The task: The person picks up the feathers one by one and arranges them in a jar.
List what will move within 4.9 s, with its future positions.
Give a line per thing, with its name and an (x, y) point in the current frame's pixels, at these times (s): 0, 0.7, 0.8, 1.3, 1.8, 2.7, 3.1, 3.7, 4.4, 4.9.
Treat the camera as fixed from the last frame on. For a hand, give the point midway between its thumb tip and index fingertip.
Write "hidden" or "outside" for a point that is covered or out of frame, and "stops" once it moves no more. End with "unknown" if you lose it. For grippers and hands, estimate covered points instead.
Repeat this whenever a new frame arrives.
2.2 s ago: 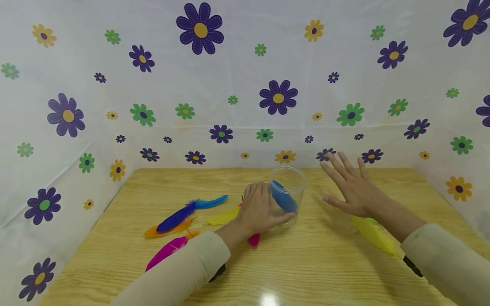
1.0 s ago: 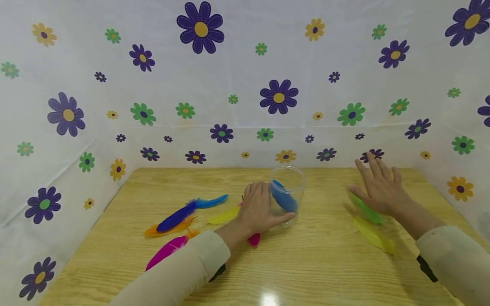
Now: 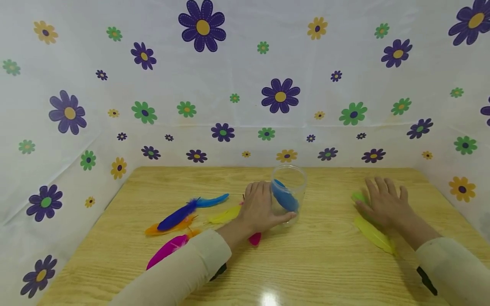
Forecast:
light green feather: (361, 200) (363, 201) (363, 202) (362, 201) (373, 200) (366, 193) (358, 193) (351, 192) (341, 186) (334, 177)
right hand: (345, 187) (351, 201) (351, 202) (350, 201) (352, 188) (345, 178) (338, 177) (332, 175) (323, 164) (315, 156)

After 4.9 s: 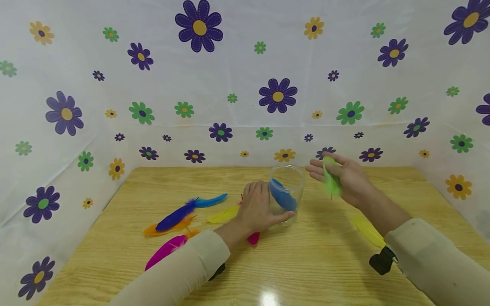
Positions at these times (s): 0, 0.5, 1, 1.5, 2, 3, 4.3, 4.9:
light green feather: (332, 177) (322, 166) (303, 160) (293, 183) (286, 196) stops
right hand: (312, 155) (305, 143) (292, 135) (278, 146) (260, 164) (291, 152) (275, 169) (306, 165)

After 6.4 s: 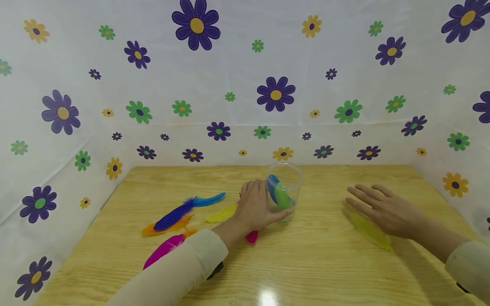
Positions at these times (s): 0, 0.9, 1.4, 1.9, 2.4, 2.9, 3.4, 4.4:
yellow feather: (371, 232) (367, 232) (353, 225) (348, 225) (335, 226) (329, 220) (324, 207) (300, 146)
right hand: (341, 204) (345, 223) (337, 219) (326, 213) (310, 206) (307, 198) (304, 184) (293, 130)

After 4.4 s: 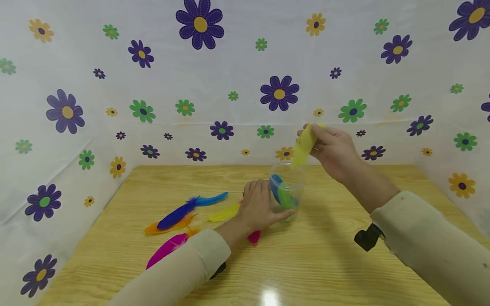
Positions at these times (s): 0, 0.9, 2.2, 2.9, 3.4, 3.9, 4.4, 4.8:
magenta feather: (253, 236) (253, 236) (253, 236) (253, 236) (253, 236) (253, 236) (253, 236) (265, 222)
left hand: (272, 196) (272, 195) (272, 198) (271, 201) (271, 201) (258, 211) (247, 216) (254, 214)
right hand: (296, 129) (300, 153) (296, 189) (280, 193) stops

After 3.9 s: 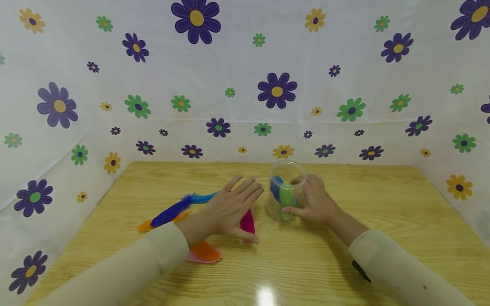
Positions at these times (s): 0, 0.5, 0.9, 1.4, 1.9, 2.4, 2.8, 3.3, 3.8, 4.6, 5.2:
magenta feather: (247, 222) (247, 222) (256, 223) (255, 221) (252, 217) (251, 217) (251, 213) (262, 206) (249, 184) (248, 189) (254, 192)
left hand: (253, 210) (242, 215) (249, 213) (248, 216) (245, 218) (244, 217) (245, 215) (250, 204) (241, 184) (238, 173) (242, 175)

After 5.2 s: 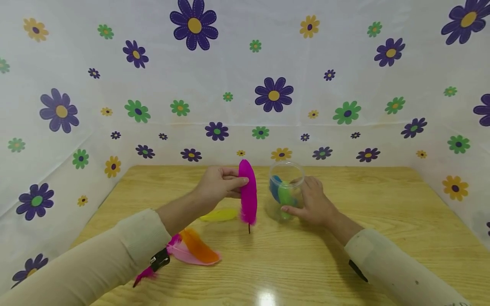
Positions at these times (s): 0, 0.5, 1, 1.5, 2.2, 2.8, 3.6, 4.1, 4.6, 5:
magenta feather: (248, 193) (249, 189) (258, 186) (259, 183) (267, 170) (275, 155) (283, 150) (284, 166) (286, 185) (290, 195)
left hand: (240, 178) (240, 173) (248, 169) (251, 164) (258, 149) (263, 135) (270, 130) (270, 147) (272, 157) (286, 162)

